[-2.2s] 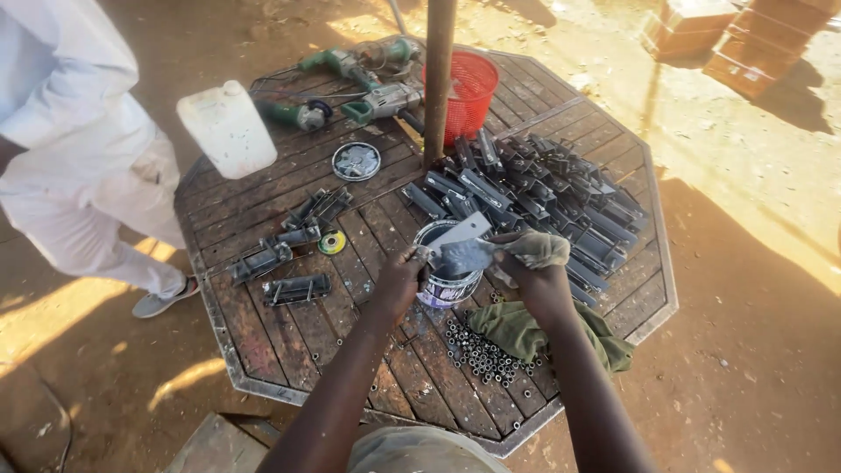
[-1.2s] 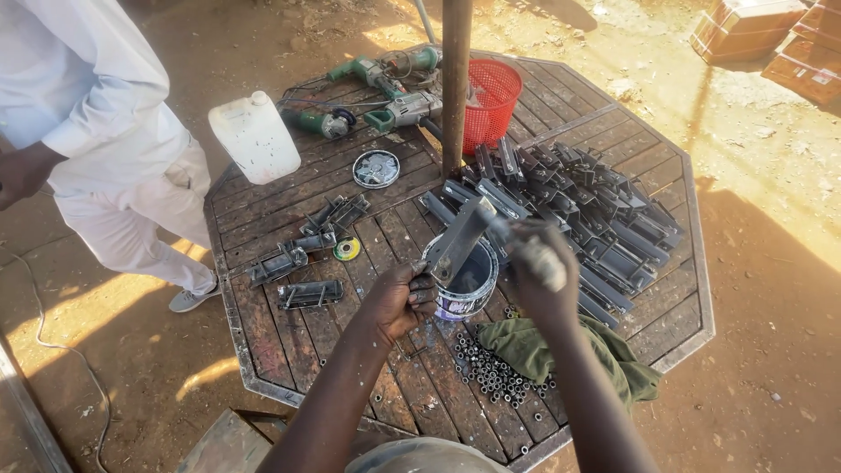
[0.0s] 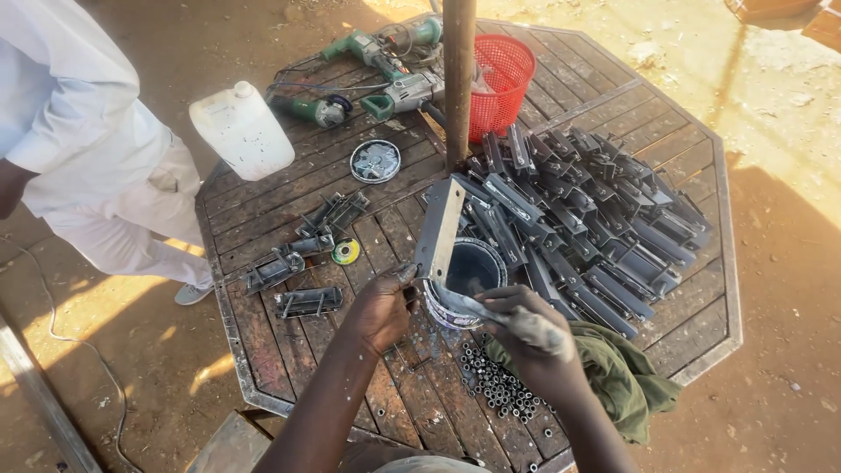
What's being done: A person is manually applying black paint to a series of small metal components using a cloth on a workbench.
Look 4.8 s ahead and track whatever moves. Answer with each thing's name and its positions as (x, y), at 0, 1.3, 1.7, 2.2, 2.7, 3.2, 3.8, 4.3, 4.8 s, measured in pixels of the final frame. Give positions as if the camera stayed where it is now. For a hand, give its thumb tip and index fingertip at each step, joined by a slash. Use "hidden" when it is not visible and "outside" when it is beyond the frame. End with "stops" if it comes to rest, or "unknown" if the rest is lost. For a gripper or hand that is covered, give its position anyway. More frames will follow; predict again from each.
paintbrush with rag-wrapped handle: (506, 318) (558, 248) (544, 292) (588, 247) (627, 244) (591, 267) (458, 299) (433, 303) (449, 294)
metal angle bracket with holes: (439, 233) (471, 248) (477, 264) (471, 280) (460, 270) (452, 265) (439, 267) (429, 268) (427, 277)
left hand: (410, 285)/(417, 268) (434, 276)/(442, 282) (433, 289)/(428, 291) (426, 292)/(425, 308) (411, 292)/(418, 303) (397, 284)/(400, 298) (428, 300)/(434, 297) (422, 287)/(422, 304) (408, 291)/(410, 305)
right hand: (487, 326)/(487, 308) (539, 249)/(541, 242) (528, 304)/(523, 290) (571, 248)/(571, 241) (608, 236)/(614, 231) (571, 285)/(565, 275) (462, 302)/(464, 297) (435, 281)/(442, 291) (446, 289)/(453, 275)

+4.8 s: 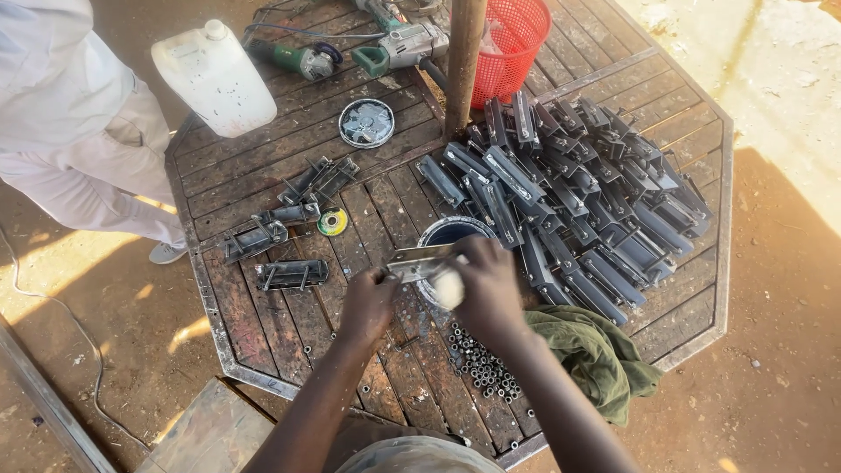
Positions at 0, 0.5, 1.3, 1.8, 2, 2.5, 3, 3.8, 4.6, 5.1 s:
paintbrush with rag-wrapped handle: (447, 284) (467, 243) (503, 247) (499, 257) (505, 254) (541, 253) (538, 256) (517, 267) (482, 258) (497, 245)
metal angle bracket with holes: (423, 263) (387, 252) (405, 251) (453, 257) (452, 259) (446, 257) (453, 257) (445, 244) stops
left hand: (402, 276)/(404, 290) (353, 266)/(361, 280) (371, 262)/(380, 275) (424, 263)/(432, 270) (422, 265)/(430, 270) (411, 262)/(418, 266) (419, 266)/(424, 270) (406, 256)/(412, 260) stops
right hand: (443, 279)/(452, 264) (459, 246)/(474, 243) (501, 239)/(504, 249) (508, 244)/(509, 245) (509, 242)/(509, 246) (546, 243)/(546, 249) (543, 246)/(545, 253) (509, 271)/(500, 261) (477, 266)/(475, 252) (496, 254)/(496, 243)

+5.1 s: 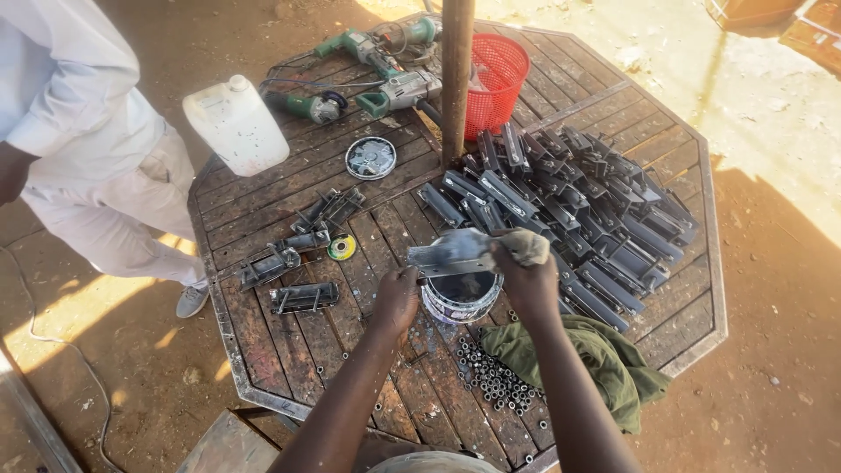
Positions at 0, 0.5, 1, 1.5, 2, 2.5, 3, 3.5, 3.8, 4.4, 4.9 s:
paintbrush with rag-wrapped handle: (494, 246) (470, 255) (535, 237) (549, 236) (485, 241) (512, 236) (558, 238) (568, 244) (525, 253) (509, 264) (567, 265)
metal angle bracket with holes: (448, 258) (439, 250) (445, 249) (450, 246) (451, 241) (452, 240) (449, 243) (450, 248) (463, 252) (467, 257) (425, 233)
left hand: (411, 269)/(418, 276) (404, 263)/(404, 264) (405, 266)/(411, 273) (410, 259)/(413, 263) (421, 255)/(415, 246) (421, 251)/(408, 243) (402, 255)/(399, 253) (399, 255)/(402, 272) (417, 256)/(423, 273) (416, 262)/(428, 274) (401, 275)/(400, 283)
right hand: (493, 254)/(492, 244) (469, 265)/(469, 260) (540, 234)/(539, 240) (542, 241)/(545, 234) (483, 252)/(483, 242) (507, 241)/(507, 245) (556, 228)/(555, 222) (573, 236)/(573, 233) (537, 246)/(536, 241) (518, 258)/(518, 254) (580, 269)/(576, 265)

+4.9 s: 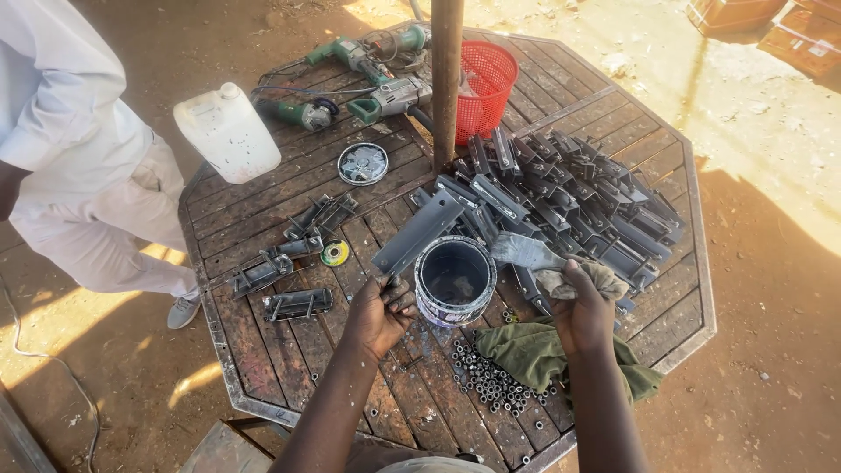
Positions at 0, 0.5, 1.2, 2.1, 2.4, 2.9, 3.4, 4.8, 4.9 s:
paintbrush with rag-wrapped handle: (557, 264) (549, 239) (552, 257) (538, 267) (484, 283) (523, 277) (496, 279) (471, 266) (471, 266)
metal angle bracket with holes: (417, 235) (426, 255) (438, 262) (444, 310) (453, 337) (431, 304) (379, 299) (295, 321) (298, 318)
left hand: (393, 278)/(393, 285) (392, 281)/(383, 297) (395, 275)/(400, 284) (393, 316)/(406, 300) (407, 330)/(419, 324) (375, 315)/(386, 298) (332, 312)/(341, 313) (289, 364)/(292, 364) (292, 360)/(296, 356)
right hand: (569, 267)/(566, 263) (572, 230)/(558, 235) (568, 251)/(563, 249) (549, 252)/(547, 254) (494, 258)/(493, 266) (532, 263)/(524, 261) (494, 290)/(488, 267) (363, 340)/(363, 331) (366, 336)/(367, 330)

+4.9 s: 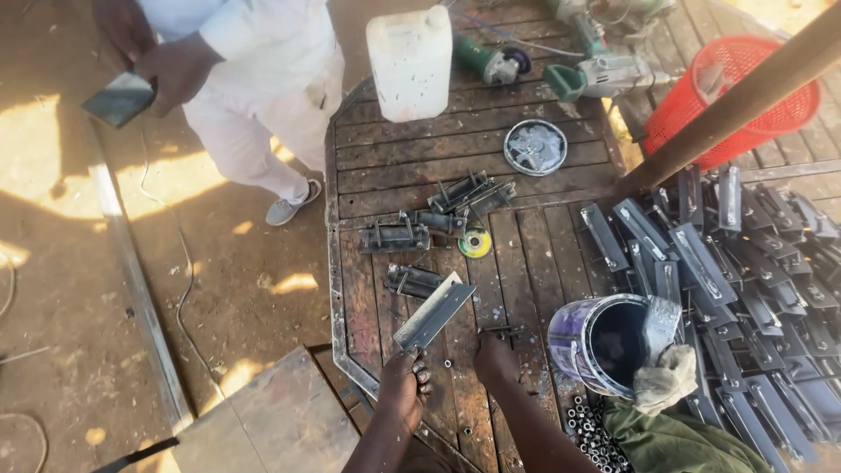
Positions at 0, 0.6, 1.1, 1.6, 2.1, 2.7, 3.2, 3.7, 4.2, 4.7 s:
metal angle bracket with holes: (434, 313) (512, 307) (552, 312) (563, 314) (597, 333) (576, 357) (560, 383) (559, 367) (549, 351) (534, 336)
metal bracket with two long bolts: (497, 332) (599, 350) (634, 375) (642, 376) (632, 374) (606, 376) (556, 371) (564, 368) (555, 353) (531, 336)
left hand: (417, 355)/(422, 354) (496, 357)/(493, 360) (535, 364)/(530, 371) (537, 360)/(529, 372) (558, 377)/(556, 386) (534, 381)/(542, 386) (545, 373)/(535, 379) (516, 338)/(507, 354) (546, 371)/(553, 386) (535, 358)/(510, 370)
right hand: (484, 348)/(483, 338) (613, 350)/(601, 348) (640, 372)/(627, 370) (649, 376)/(635, 373) (641, 387)/(643, 374) (677, 399)/(666, 384) (586, 391)/(589, 380) (571, 373)/(581, 369) (547, 369)/(561, 365) (610, 393)/(594, 379)

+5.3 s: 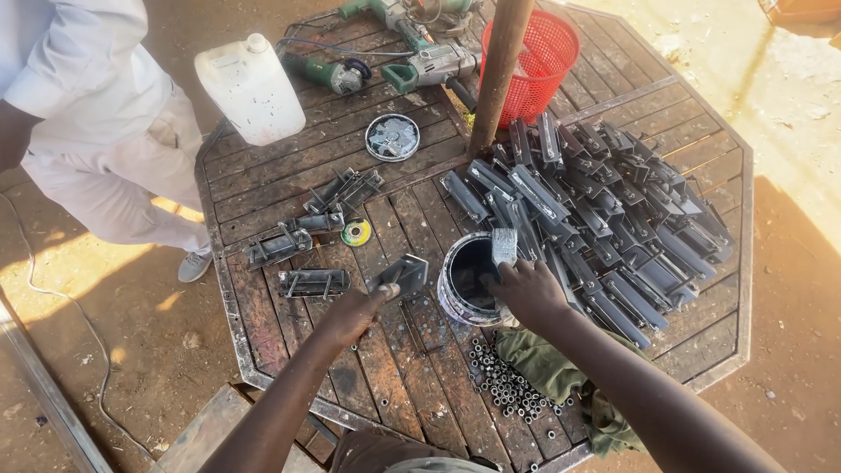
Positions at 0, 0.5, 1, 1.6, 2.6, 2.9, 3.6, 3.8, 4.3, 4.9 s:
paintbrush with rag-wrapped handle: (506, 259) (553, 230) (492, 260) (505, 256) (520, 304) (510, 314) (507, 308) (528, 320) (514, 346) (509, 341)
metal angle bracket with holes: (398, 279) (392, 280) (396, 278) (390, 268) (416, 257) (422, 256) (425, 258) (431, 265) (445, 328) (458, 322)
metal bracket with two long bolts: (398, 282) (393, 286) (394, 283) (385, 278) (409, 268) (415, 268) (418, 269) (425, 274) hidden hidden
left hand: (388, 291)/(373, 318) (396, 290)/(395, 320) (392, 294)/(365, 298) (400, 303)/(356, 284) (417, 303)/(386, 255) (421, 297)/(390, 251) (425, 298)/(399, 252) (429, 301)/(401, 250) (455, 329)/(402, 300) (469, 309)/(415, 280)
right hand: (514, 298)/(495, 290) (547, 231)/(555, 220) (488, 258)/(499, 254) (500, 256)/(511, 256) (539, 300)/(536, 310) (529, 312)/(525, 318) (527, 305)/(523, 317) (542, 312)/(542, 321) (509, 355)/(511, 340) (502, 349)/(508, 334)

